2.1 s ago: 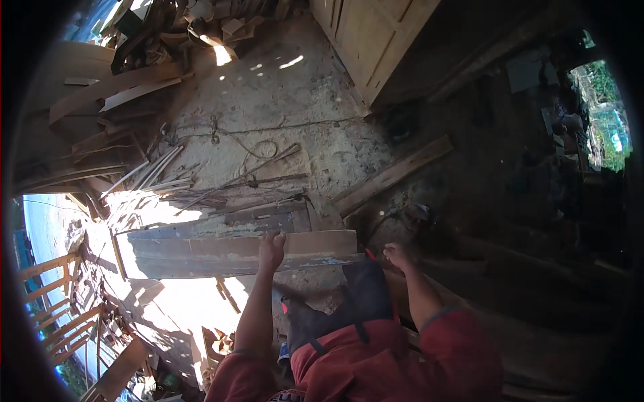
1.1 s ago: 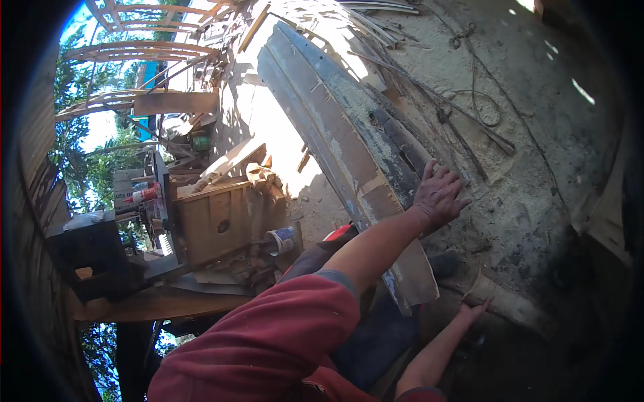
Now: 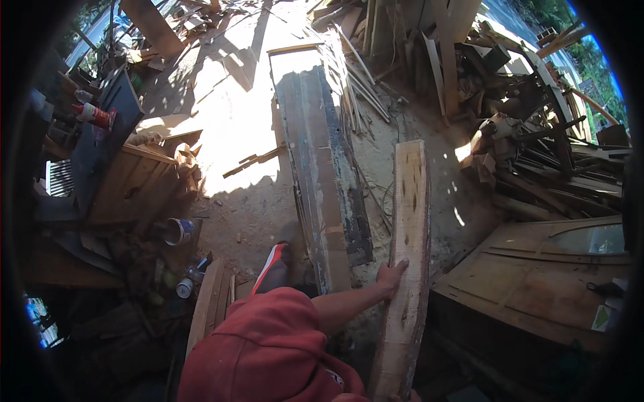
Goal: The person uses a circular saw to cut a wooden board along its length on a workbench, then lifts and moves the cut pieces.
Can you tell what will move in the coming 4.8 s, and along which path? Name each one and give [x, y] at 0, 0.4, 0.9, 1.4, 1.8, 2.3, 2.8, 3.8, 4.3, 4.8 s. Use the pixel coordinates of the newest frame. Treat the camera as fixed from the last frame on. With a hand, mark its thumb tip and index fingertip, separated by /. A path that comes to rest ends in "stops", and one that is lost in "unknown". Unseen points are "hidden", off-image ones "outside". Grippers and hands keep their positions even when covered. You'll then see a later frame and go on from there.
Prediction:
long plywood saw guide board: [320, 176] [320, 176] [318, 166] [308, 176] [296, 172] [318, 167] [341, 183] [338, 170] [338, 171] [343, 159]
rough bark-edged wooden plank: [408, 266] [367, 201] [353, 184] [359, 184] [345, 163] [349, 176] [360, 183] hidden hidden hidden
left hand: [408, 260]/[397, 265] [364, 196]/[351, 201] [328, 201]/[308, 195] [308, 204]/[288, 198] [289, 201]/[280, 201] [316, 196]/[307, 195] [336, 201]/[323, 202] [339, 204]/[324, 203] [338, 204]/[324, 202] [358, 187]/[348, 165]
right hand: [392, 395]/[404, 387] [398, 312]/[403, 315] [390, 286]/[394, 290] [391, 272]/[399, 275] [376, 244]/[383, 248] [378, 245]/[386, 242] [369, 271]/[378, 264] stops

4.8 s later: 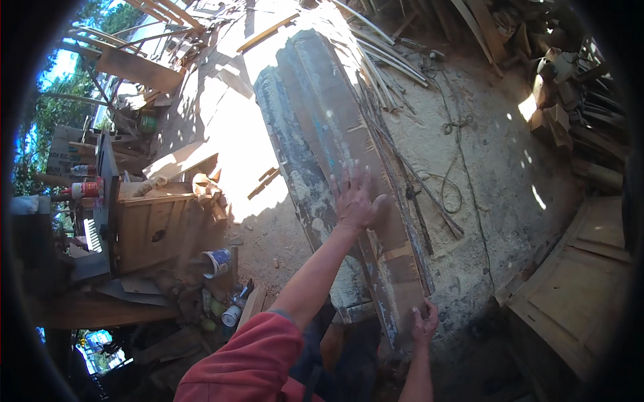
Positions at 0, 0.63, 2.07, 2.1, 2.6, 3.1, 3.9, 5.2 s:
long plywood saw guide board: [352, 161] [355, 147] [353, 157] [355, 156] [356, 156] [358, 223] [356, 215] [378, 226]
red circular saw: hidden hidden hidden hidden hidden [416, 370] [406, 388] outside
left hand: [384, 197]/[363, 167] [390, 194]/[373, 152] [394, 220]/[380, 177] [397, 219]/[382, 177] [389, 219]/[377, 170] [355, 189]/[354, 147] [364, 200]/[356, 150] [379, 208]/[374, 161]
right hand: [415, 311]/[425, 301] [424, 249]/[433, 242] [420, 270]/[431, 268] [421, 270]/[431, 268] [428, 270]/[433, 267] [439, 346]/[439, 347] [399, 371]/[405, 368] outside

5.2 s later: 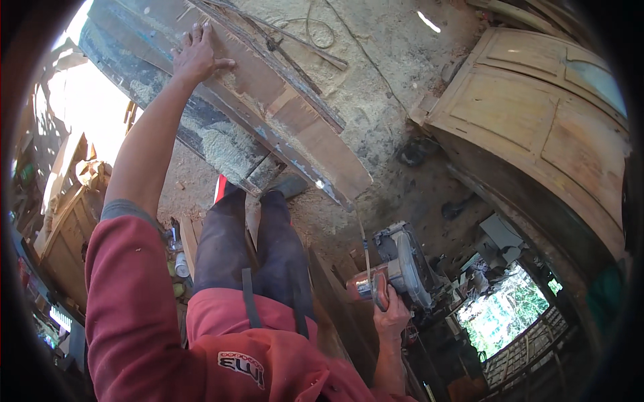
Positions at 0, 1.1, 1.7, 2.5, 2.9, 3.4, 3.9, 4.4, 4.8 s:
red circular saw: [392, 271] [349, 189] [355, 190] [336, 173] [332, 169] [321, 161] [313, 152] [299, 145] [290, 138]
right hand: [377, 300]/[388, 286] [358, 227]/[366, 206] [358, 230]/[367, 218] [348, 215]/[354, 205] [340, 212]/[350, 202] [326, 208]/[343, 196] [320, 199]/[336, 189] [310, 192]/[327, 179] [306, 184]/[322, 173]

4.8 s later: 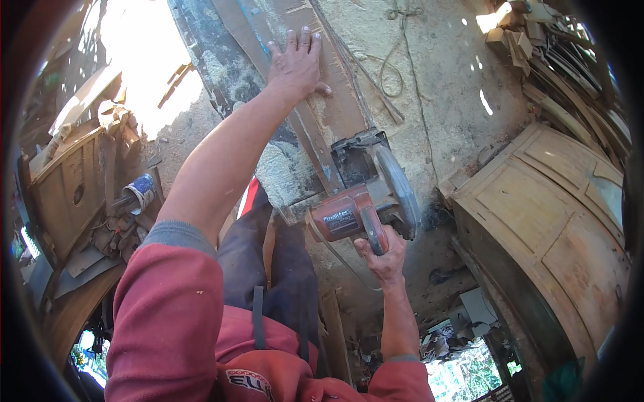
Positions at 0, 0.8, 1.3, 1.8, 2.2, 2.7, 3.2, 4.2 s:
long plywood saw guide board: hidden [293, 56] [288, 35] [281, 26] [280, 28] [278, 33] [278, 33] hidden
red circular saw: [364, 197] [354, 172] [349, 154] [340, 135] [334, 121] [337, 121] [334, 120] [329, 112]
right hand: [355, 239]/[370, 232] [343, 219]/[362, 209] [335, 200]/[356, 192] [326, 176]/[346, 169] [318, 156]/[341, 153] [319, 153]/[342, 154] [317, 154]/[341, 157] [312, 157]/[337, 151]

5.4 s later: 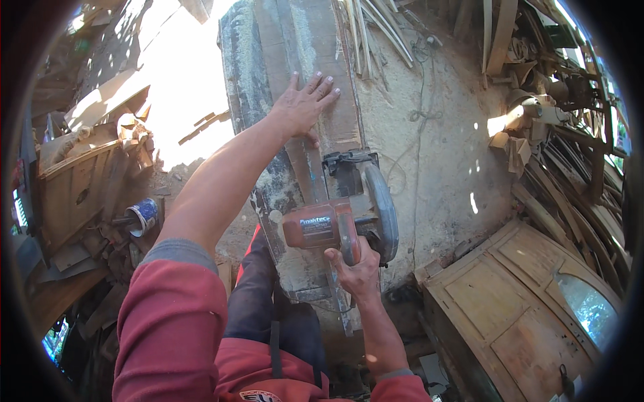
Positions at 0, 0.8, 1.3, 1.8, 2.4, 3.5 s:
long plywood saw guide board: [322, 126] [315, 108] [309, 80] [303, 72] [309, 103] [330, 154]
red circular saw: [342, 213] [334, 166] [333, 139] [334, 142] [337, 143] [318, 97]
left hand: [315, 147]/[337, 90] [314, 143]/[339, 90] [312, 104]/[335, 79] [311, 106]/[329, 73] [361, 247]/[370, 230] [369, 260]/[374, 248]
right hand: [325, 249]/[344, 246] [318, 199]/[338, 201] [314, 167]/[336, 176] [309, 164]/[334, 175] [304, 157]/[329, 167] [301, 100]/[317, 109]

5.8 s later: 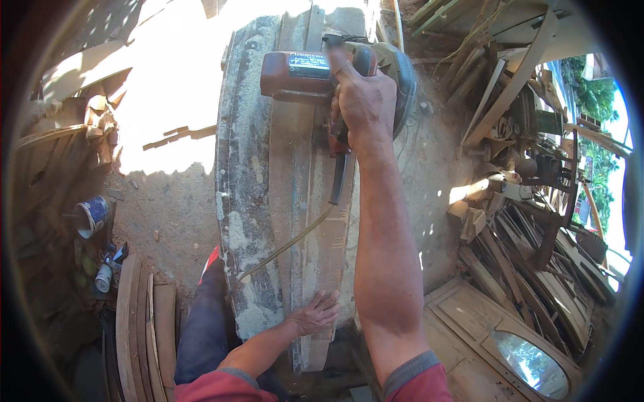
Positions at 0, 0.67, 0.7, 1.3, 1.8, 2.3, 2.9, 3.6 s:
long plywood saw guide board: [314, 171] [316, 177] [317, 177] [320, 171] [325, 174] [329, 172] [329, 170] [295, 180]
red circular saw: [339, 78] [340, 51] [340, 50] [335, 29] [335, 28] [350, 34] [354, 31] [414, 298]
left hand: [325, 323]/[333, 313] [328, 322]/[335, 313] [328, 322]/[335, 313] [329, 324]/[336, 315] [331, 324]/[335, 316] [332, 324]/[336, 316] [330, 324]/[335, 315] [308, 341]/[327, 330]
right hand: [332, 55]/[339, 67] [340, 24]/[345, 42] [340, 22]/[345, 41] outside/[350, 14] outside outside outside [433, 307]/[432, 294]

